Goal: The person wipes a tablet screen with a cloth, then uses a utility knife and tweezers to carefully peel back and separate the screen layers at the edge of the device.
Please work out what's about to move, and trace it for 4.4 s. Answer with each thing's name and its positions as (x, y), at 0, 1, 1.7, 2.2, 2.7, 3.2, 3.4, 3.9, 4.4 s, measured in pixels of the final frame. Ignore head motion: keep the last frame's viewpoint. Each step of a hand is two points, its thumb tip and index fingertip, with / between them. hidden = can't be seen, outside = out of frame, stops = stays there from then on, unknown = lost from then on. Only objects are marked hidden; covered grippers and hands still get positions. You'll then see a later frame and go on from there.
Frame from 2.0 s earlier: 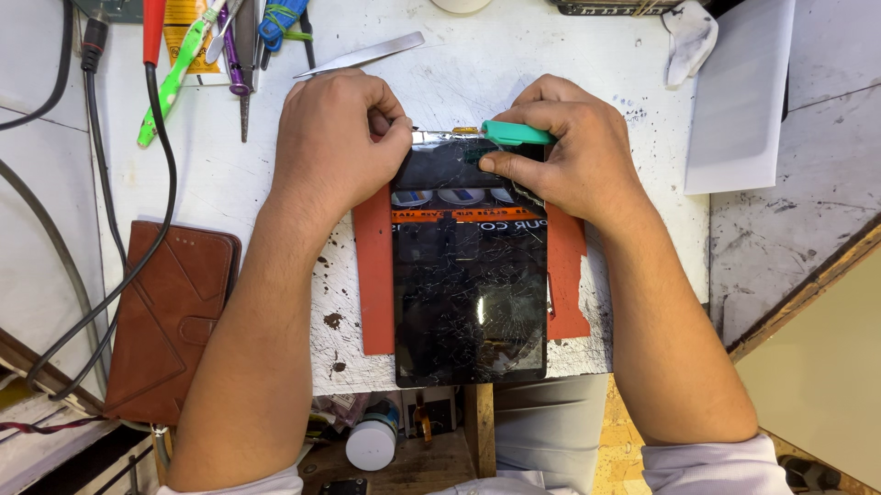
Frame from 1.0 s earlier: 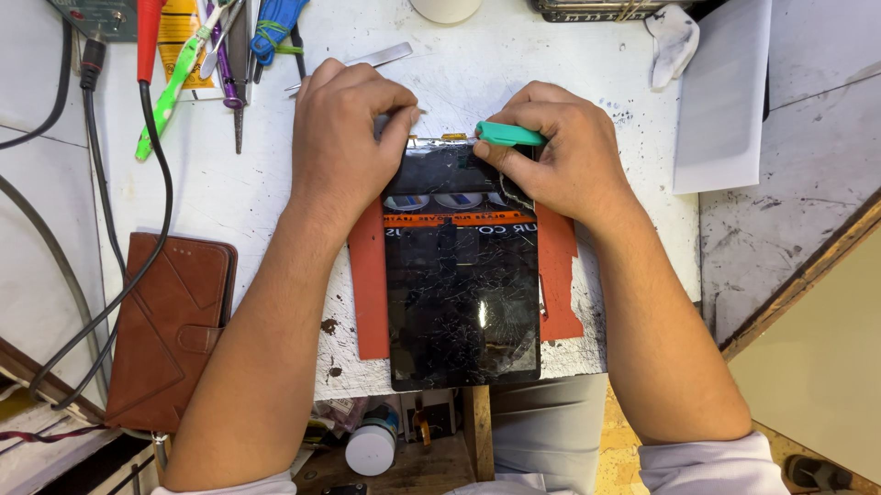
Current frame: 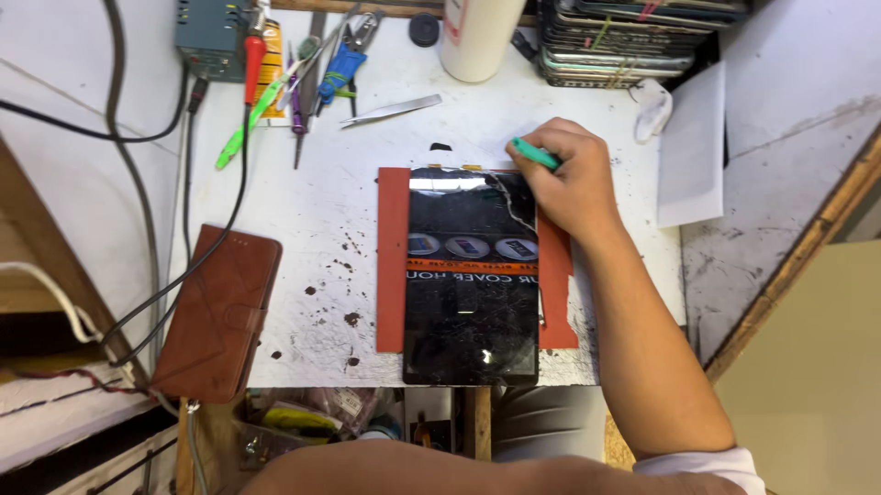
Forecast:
green utility knife: (537, 154) (566, 147) (616, 133) (560, 140) (542, 149) (535, 152) (535, 153) stops
left hand: (630, 446)/(627, 430) (609, 395)/(617, 370) (417, 130)/(419, 130) (443, 171)/(450, 165) stops
right hand: (514, 152)/(516, 154) (536, 131)/(533, 139) (633, 115)/(573, 134) (571, 123)/(540, 135) (532, 148)/(526, 142) (522, 155)/(520, 147) (523, 156)/(519, 148) (521, 157)/(517, 149) (518, 163)/(514, 152)

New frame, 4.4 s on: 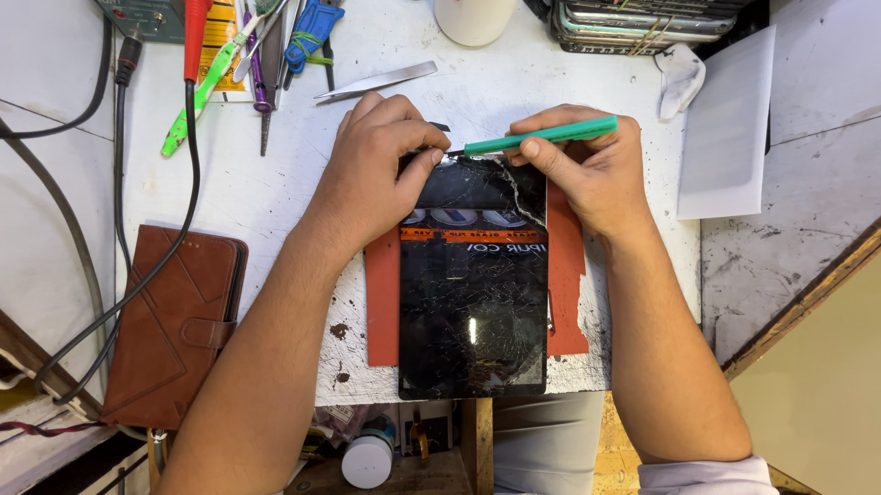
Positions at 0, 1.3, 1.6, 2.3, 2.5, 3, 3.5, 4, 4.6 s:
green utility knife: (538, 136) (536, 149) (535, 155) (536, 165) (534, 165) (541, 160) (574, 132) (576, 132) (569, 134)
left hand: (439, 154)/(443, 150) (437, 155)/(441, 154) (438, 155)/(442, 154) (438, 156)/(441, 156) (437, 154)/(440, 155) (439, 158)/(442, 153) (442, 168)/(450, 153) (435, 148)/(444, 136) (429, 139)/(435, 137)
right hand: (522, 143)/(517, 129) (517, 165)/(516, 143) (516, 169)/(515, 146) (530, 181)/(520, 164) (528, 185)/(516, 167) (535, 178)/(523, 161) (555, 148)/(557, 133) (555, 149)/(558, 129) (549, 149)/(550, 132)

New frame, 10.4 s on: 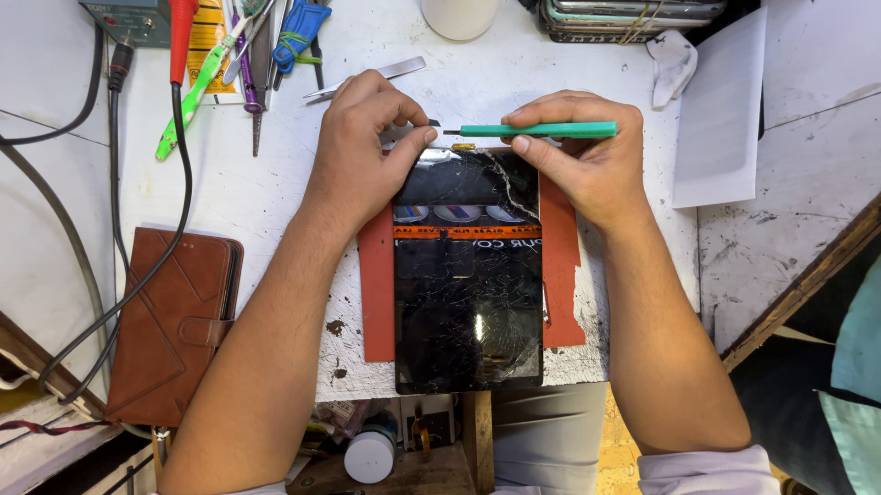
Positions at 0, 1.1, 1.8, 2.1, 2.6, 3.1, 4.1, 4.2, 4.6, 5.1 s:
green utility knife: (535, 131) (723, 53) hidden hidden hidden hidden hidden hidden hidden hidden
metal tweezers: (370, 77) (370, 77) (360, 71) (360, 58) (528, 139) (522, 135) (516, 134) (518, 131) (516, 131) (524, 124)
left hand: (427, 133)/(420, 129) (420, 105)/(422, 105) (330, 82)/(319, 68) (343, 79)/(337, 78) (462, 145)/(462, 141) (421, 99)/(421, 109) (428, 106)/(424, 119) (429, 107)/(425, 121) (433, 129)/(435, 125) (447, 160)/(449, 147)
right hand: (517, 142)/(517, 121) (659, 81)/(680, 54) (536, 107)/(530, 116) (527, 118)/(526, 124) (506, 159)/(505, 135) (509, 141)/(509, 124) (501, 146)/(501, 128) (503, 141)/(503, 126) (506, 138)/(505, 126) (513, 131)/(512, 120)

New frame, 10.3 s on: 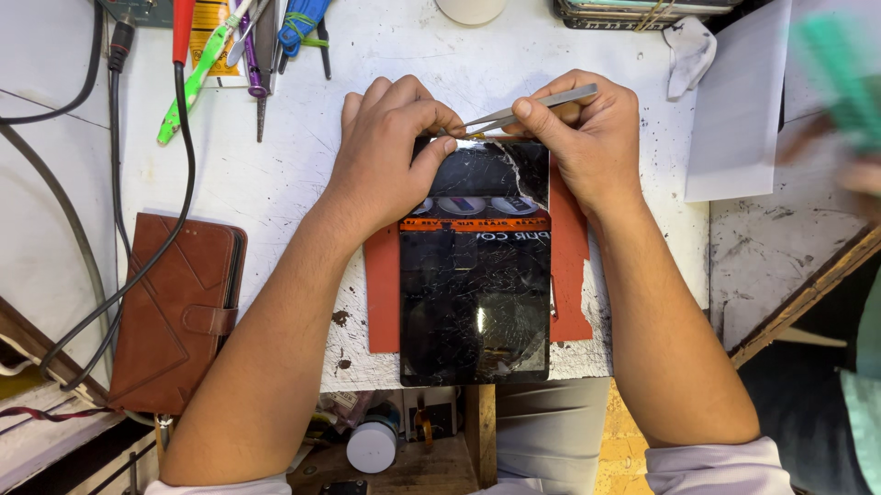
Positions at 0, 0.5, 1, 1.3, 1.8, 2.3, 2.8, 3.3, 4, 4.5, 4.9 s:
green utility knife: (843, 83) (843, 83) (673, 80) (678, 67) (651, 71) (656, 32) (610, 64) (568, 79) (554, 90) stops
metal tweezers: (531, 109) (532, 104) (473, 69) (389, 13) (331, 10) (361, 21) stops
left hand: (452, 146)/(456, 138) (457, 138)/(456, 137) (406, 91)/(403, 99) (335, 42)/(337, 59) (298, 46)/(298, 66) (325, 62)/(316, 71) (393, 67)/(391, 77) (415, 93)/(403, 94) (439, 119)/(445, 93) stops
right hand: (517, 104)/(527, 110) (518, 103)/(528, 106) (651, 53)/(679, 36) (650, 101)/(697, 43) (656, 101)/(696, 25) (653, 81)/(680, 23) (633, 60)/(625, 42) (582, 79)/(584, 59) (567, 86)/(604, 42) (555, 92)/(600, 44) (555, 94)/(600, 45)

